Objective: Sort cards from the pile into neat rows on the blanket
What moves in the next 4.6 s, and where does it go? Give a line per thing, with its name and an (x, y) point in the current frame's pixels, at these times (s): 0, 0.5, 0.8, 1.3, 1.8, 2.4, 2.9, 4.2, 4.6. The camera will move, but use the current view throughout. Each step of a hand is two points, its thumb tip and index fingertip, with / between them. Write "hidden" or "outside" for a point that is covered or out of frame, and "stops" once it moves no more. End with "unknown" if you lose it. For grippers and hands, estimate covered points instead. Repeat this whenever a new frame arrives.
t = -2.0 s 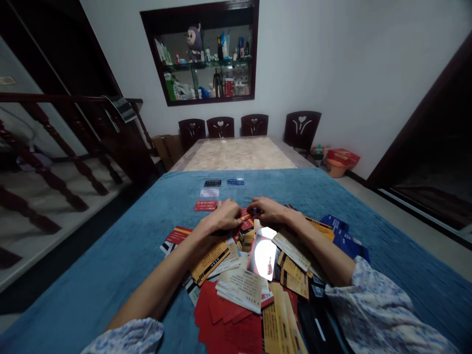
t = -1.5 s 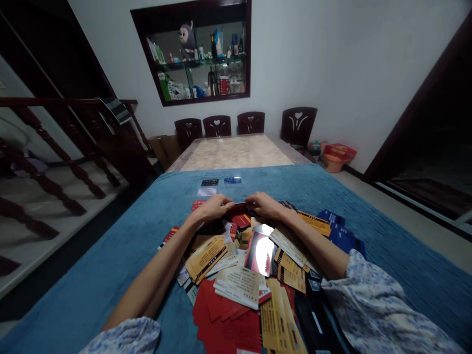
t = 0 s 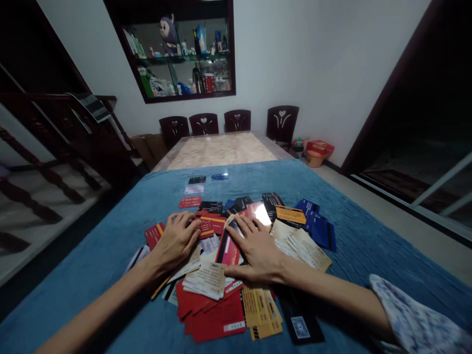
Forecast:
red card with white text: hidden hidden hidden (278, 216) (281, 215) (282, 213) (287, 212) (282, 217) (273, 216)
left hand: (198, 229)/(203, 226) (264, 248)/(264, 218) (252, 265)/(254, 228) (222, 317)/(235, 256) (238, 265)/(245, 246) (278, 257)/(273, 236) (273, 232)/(272, 228) (266, 226)/(274, 225) (259, 219)/(267, 217)
right hand: (222, 275)/(224, 227) (241, 260)/(235, 231) (268, 257)/(255, 232) (292, 238)/(278, 222) (279, 260)/(266, 237) (290, 239)/(281, 233) (281, 254)/(271, 244) (286, 212)/(283, 218) (288, 218)/(282, 215)

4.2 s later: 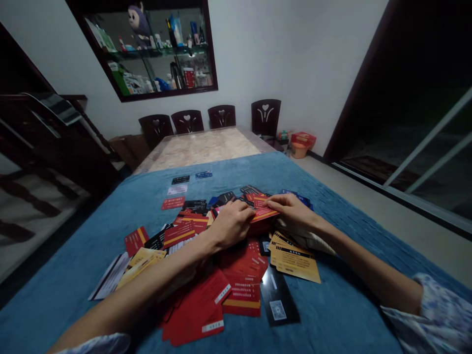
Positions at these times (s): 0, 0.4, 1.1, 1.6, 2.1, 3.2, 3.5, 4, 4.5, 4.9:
red card with white text: (262, 209) (254, 210) (252, 207) (251, 199) (232, 196) (204, 187) stops
left hand: (247, 220)/(255, 219) (241, 214)/(249, 211) (236, 215)/(247, 197) (232, 211)/(245, 189) (219, 203)/(227, 190) (198, 196)/(200, 186) (197, 195)/(200, 187) (197, 194)/(200, 186) (192, 193)/(198, 186) (189, 189)/(195, 184)
right hand: (264, 204)/(264, 211) (268, 210)/(262, 208) (263, 207)/(258, 208) (262, 198)/(256, 192) (243, 203)/(235, 189) (210, 192)/(211, 186) stops

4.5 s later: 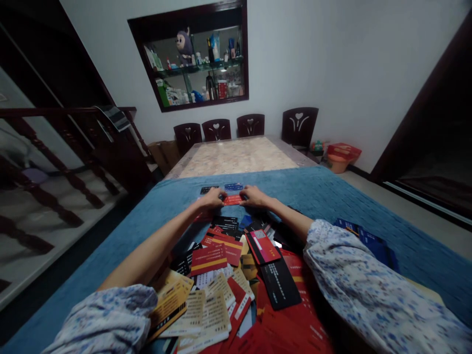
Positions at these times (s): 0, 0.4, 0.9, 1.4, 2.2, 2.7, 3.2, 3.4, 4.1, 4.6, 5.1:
gold card: hidden hidden hidden hidden hidden hidden hidden hidden (262, 247) (258, 240) (258, 229)
pile of assorted cards: (248, 293) (248, 293) (248, 293) (248, 293) (254, 299) (258, 300) (258, 302) (258, 302) (260, 307) (261, 313) (261, 313)
left hand: (221, 204)/(226, 197) (217, 200)/(223, 194) (225, 204)/(227, 201) (224, 204)/(228, 202) (237, 222)/(242, 219) (254, 249)/(260, 240) (256, 254)/(261, 245) (260, 243)/(263, 241) (257, 243)/(257, 245) (257, 234)/(252, 239) (246, 221)/(241, 228)
right hand: (239, 204)/(241, 200) (237, 205)/(240, 200) (237, 204)/(240, 199) (239, 203)/(240, 199) (247, 242)/(242, 228) (287, 264)/(272, 241) (284, 261)/(280, 244) (270, 251)/(269, 242) (269, 257)/(270, 247) (259, 240)/(261, 238) (264, 242)/(257, 223)

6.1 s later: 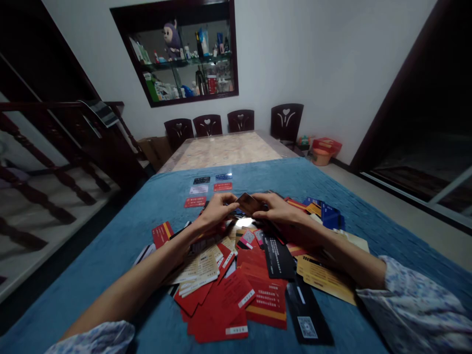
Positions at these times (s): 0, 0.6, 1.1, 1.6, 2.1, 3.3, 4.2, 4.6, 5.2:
gold card: (249, 204) (252, 205) (247, 200) (233, 184) (227, 192) (223, 219) (221, 201) stops
left hand: (241, 206)/(240, 207) (247, 201)/(247, 200) (241, 208)/(242, 204) (224, 188)/(226, 182) unknown
right hand: (255, 216)/(246, 208) (259, 201)/(248, 193) (258, 204)/(243, 187) (245, 191)/(233, 176) (237, 198)/(231, 190) (234, 226)/(227, 220) (228, 206)/(229, 203) stops

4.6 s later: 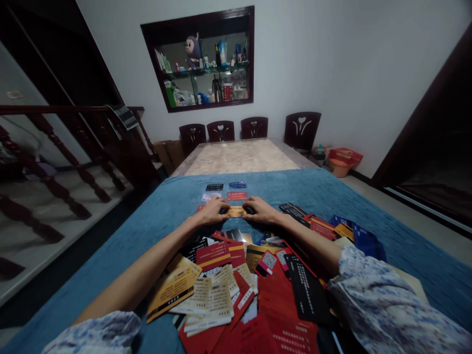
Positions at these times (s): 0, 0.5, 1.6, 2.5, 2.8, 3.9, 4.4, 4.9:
dark blue card: hidden hidden hidden hidden (364, 234) (353, 233) (351, 225) (354, 223)
left hand: (228, 218)/(229, 214) (227, 216)/(231, 211) (290, 219)/(291, 218) (310, 232)/(300, 223) (365, 232)/(365, 224) (336, 234)/(346, 231) (330, 218)/(340, 224) (329, 215)/(335, 220)
right hand: (243, 217)/(242, 211) (244, 215)/(243, 210) (284, 220)/(277, 223) (336, 226)/(324, 217) (370, 231)/(362, 225) (360, 245)/(345, 232) (369, 227)/(359, 235) (367, 235)/(356, 230)

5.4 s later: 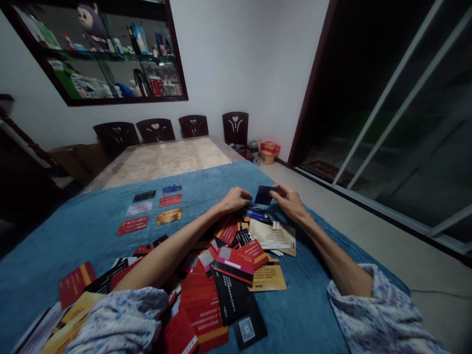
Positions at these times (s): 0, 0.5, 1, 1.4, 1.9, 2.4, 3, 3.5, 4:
dark blue card: (266, 195) (260, 203) (255, 202) (250, 200) (238, 204) (203, 196) (175, 189) stops
left hand: (247, 202)/(253, 201) (254, 201)/(259, 196) (242, 204)/(251, 197) (239, 201)/(244, 193) (225, 213)/(234, 198) (192, 208)/(198, 195) (164, 198)/(170, 190) (164, 197)/(169, 193) (163, 199)/(169, 195)
right hand: (270, 192)/(269, 193) (261, 200)/(258, 198) (261, 211)/(255, 198) (259, 208)/(254, 192) (247, 211)/(242, 195) (211, 203)/(207, 190) (183, 194)/(183, 187) stops

